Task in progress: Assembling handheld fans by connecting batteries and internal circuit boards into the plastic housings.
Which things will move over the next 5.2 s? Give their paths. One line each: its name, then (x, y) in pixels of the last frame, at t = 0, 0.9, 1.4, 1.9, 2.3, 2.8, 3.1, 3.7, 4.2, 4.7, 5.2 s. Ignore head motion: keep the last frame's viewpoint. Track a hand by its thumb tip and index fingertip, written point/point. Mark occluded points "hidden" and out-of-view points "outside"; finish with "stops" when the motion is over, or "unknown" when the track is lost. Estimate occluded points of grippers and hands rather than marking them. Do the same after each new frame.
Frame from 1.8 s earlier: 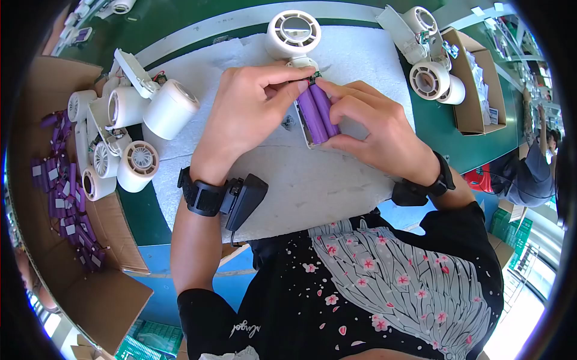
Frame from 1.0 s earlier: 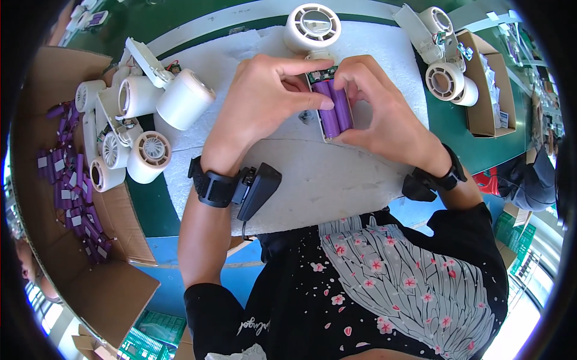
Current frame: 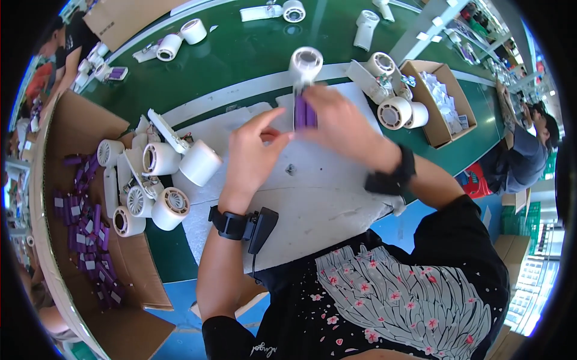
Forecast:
white handheld fan housing: (305, 85) (333, 19) (333, 19) (333, 19) (333, 19) (333, 19) (333, 19) (333, 19) (333, 19) hidden hidden
purple battery pack: (305, 112) (321, 24) (321, 24) (321, 24) (321, 24) (321, 24) (321, 24) (321, 24) (321, 24) hidden hidden
white handheld fan housing: (278, 12) (294, 11) (291, 9) (263, 68) (318, 78) (329, 77) (339, 90) stops
white handheld fan housing: (193, 31) (193, 31) (193, 31) (193, 31) (193, 31) (193, 31) (226, 20) (215, 0) (263, 153) (278, 179) (279, 184)
left hand: (291, 138)/(285, 112) (295, 142)/(297, 132) (295, 140)/(297, 132) (276, 119)/(273, 109) (293, 120)/(282, 105) (295, 128)/(288, 115) (294, 125)/(289, 114) (296, 114)/(287, 100) (310, 129)/(298, 116) (306, 123)/(305, 118) (304, 127)/(301, 118)
right hand: (307, 134)/(307, 97) (260, 20)/(264, 2) (266, 24)/(266, 10) (301, 90)/(268, 74) (348, 116)/(326, 109) (349, 108)/(333, 89) (234, 26)/(221, 5) outside (302, 82)/(288, 73) (158, 260)/(145, 240) (117, 288)/(116, 274)

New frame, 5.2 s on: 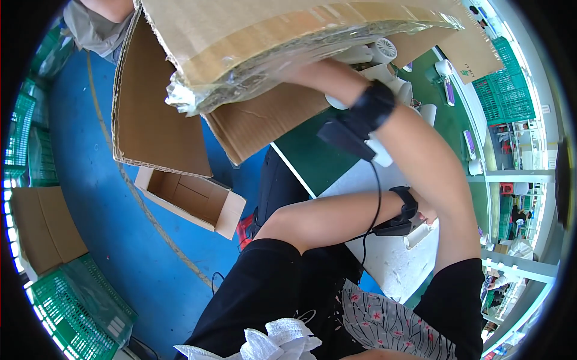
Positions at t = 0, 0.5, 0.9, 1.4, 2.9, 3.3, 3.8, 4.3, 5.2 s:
white handheld fan housing: (421, 231) (441, 227) (452, 227) stops
purple battery pack: hidden (474, 220) (428, 249) (427, 247) (427, 248) (430, 248) (431, 246) (429, 248) (425, 246)
left hand: (425, 219)/(428, 214) (423, 229)/(429, 228) (421, 226)/(423, 222) (420, 229)/(425, 225) (427, 227)/(424, 223) (432, 228)/(427, 224) (431, 225)/(427, 223) (425, 225)/(429, 220) (422, 224)/(431, 218)
right hand: (241, 63)/(252, 59) (515, 205)/(504, 210) (434, 232)/(439, 227) (419, 234)/(428, 235) (422, 233)/(425, 232) (427, 232)/(426, 231) (428, 230)/(427, 228) (424, 231)/(426, 226) (420, 231)/(422, 227)

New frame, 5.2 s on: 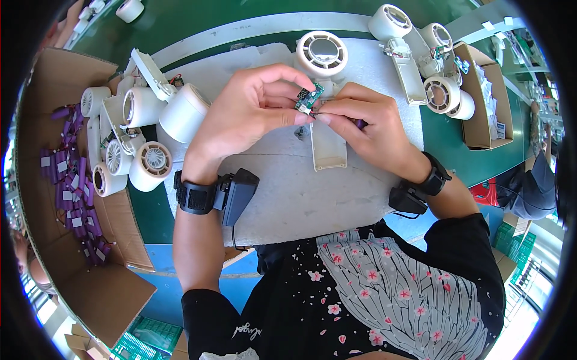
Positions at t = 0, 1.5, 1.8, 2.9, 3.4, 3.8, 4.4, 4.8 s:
white handheld fan housing: (325, 88) (327, 89) (325, 89) (327, 90) (327, 90) (328, 90) (327, 89) (310, 77)
purple battery pack: (360, 122) (358, 113) (356, 108) (363, 115) (364, 113) (367, 113) (371, 132) (364, 102)
right hand: (327, 117)/(322, 111) (326, 113)/(329, 86) (325, 111)/(325, 83) (334, 114)/(332, 93) (336, 111)/(335, 92) (337, 109)/(335, 91) (348, 139)/(340, 93) (361, 107)/(346, 83)

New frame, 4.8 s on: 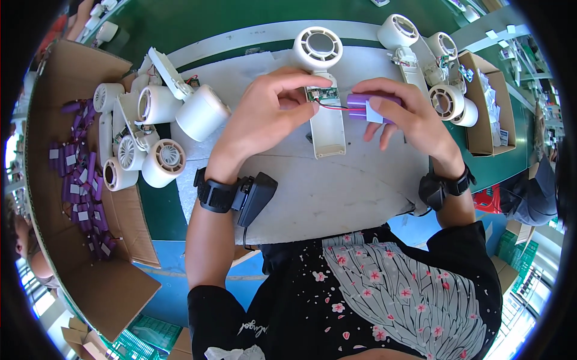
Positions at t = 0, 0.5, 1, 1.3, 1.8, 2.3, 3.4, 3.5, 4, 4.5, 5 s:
white handheld fan housing: (322, 83) (322, 81) (324, 79) (326, 81) (326, 83) (325, 85) (328, 87) (334, 85) (333, 84) (332, 79) (334, 70)
purple battery pack: (372, 108) (362, 113) (356, 112) (356, 111) (358, 110) (363, 108) (370, 132) (378, 134) (356, 139) (340, 134) (339, 129)
left hand: (313, 108)/(331, 88) (313, 110)/(326, 90) (310, 108)/(324, 89) (311, 107)/(325, 87) (311, 104)/(325, 85) (309, 103)/(320, 83) (315, 108)/(323, 84) (320, 109)/(326, 83) (319, 105)/(327, 83) (314, 107)/(330, 88) (318, 108)/(333, 89)
right hand: (370, 112)/(355, 89) (368, 115)/(371, 102) (369, 122)/(371, 116) (374, 120)/(376, 115) (374, 117)/(377, 112) (400, 99)/(401, 95) (377, 148)/(337, 96) (388, 171)/(340, 104) (363, 173)/(338, 109) (345, 163)/(335, 120) (347, 166)/(346, 139)

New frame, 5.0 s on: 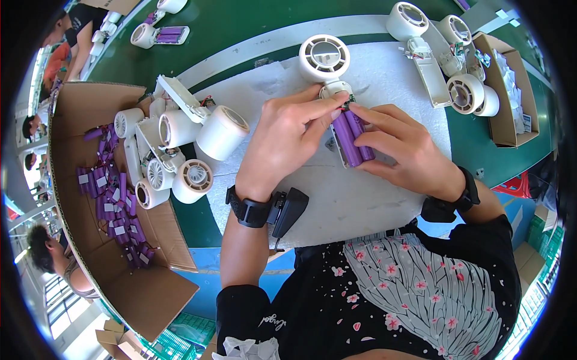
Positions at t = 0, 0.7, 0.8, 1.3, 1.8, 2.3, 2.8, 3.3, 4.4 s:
white handheld fan housing: (418, 49) (418, 49) (418, 49) (418, 49) (418, 49) (418, 49) (418, 49) (418, 34) (364, 98)
white handheld fan housing: (334, 90) (328, 92) (329, 93) (334, 93) (326, 82) (326, 85) outside stops
purple battery pack: (352, 138) (349, 136) (348, 135) (350, 134) (344, 126) (344, 133) outside stops
left hand: (332, 114)/(344, 93) (339, 125)/(341, 95) (340, 131)/(342, 96) (335, 136)/(340, 94) (337, 137)/(341, 97) (335, 138)/(340, 97) (327, 96)/(317, 57) (322, 98)/(307, 107) (114, 185)/(104, 187)
right hand: (367, 167)/(363, 143) (363, 162)/(376, 147) (363, 161)/(375, 145) (363, 157)/(356, 119) (362, 160)/(340, 110) (364, 165)/(347, 121) (365, 80)/(353, 40) (416, 67)/(405, 34) (372, 118)/(365, 87)

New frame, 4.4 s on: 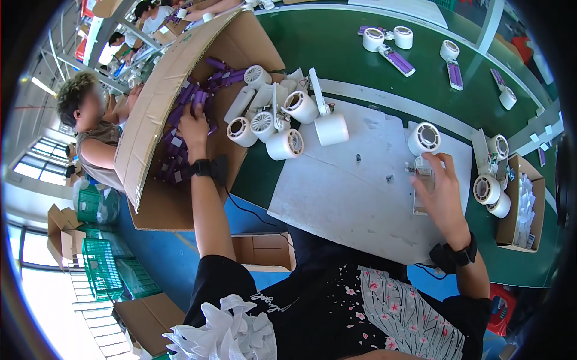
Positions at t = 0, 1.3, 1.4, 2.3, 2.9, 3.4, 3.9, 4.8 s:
purple battery pack: hidden (430, 183) (429, 188) (424, 196) (425, 198) (436, 190) stops
left hand: (203, 107)/(192, 103) (402, 184)/(405, 170) (402, 182)/(405, 170) (394, 176)/(411, 172) (398, 178)/(412, 176) (409, 180)/(410, 176) (411, 172)/(412, 173) (405, 178)/(417, 169)
right hand: (421, 179)/(427, 156) (420, 177)/(432, 170) (419, 178)/(431, 172) (413, 189)/(420, 179) (412, 192)/(420, 183) (422, 189)/(428, 176) (423, 184)/(425, 183) (420, 181)/(420, 175)

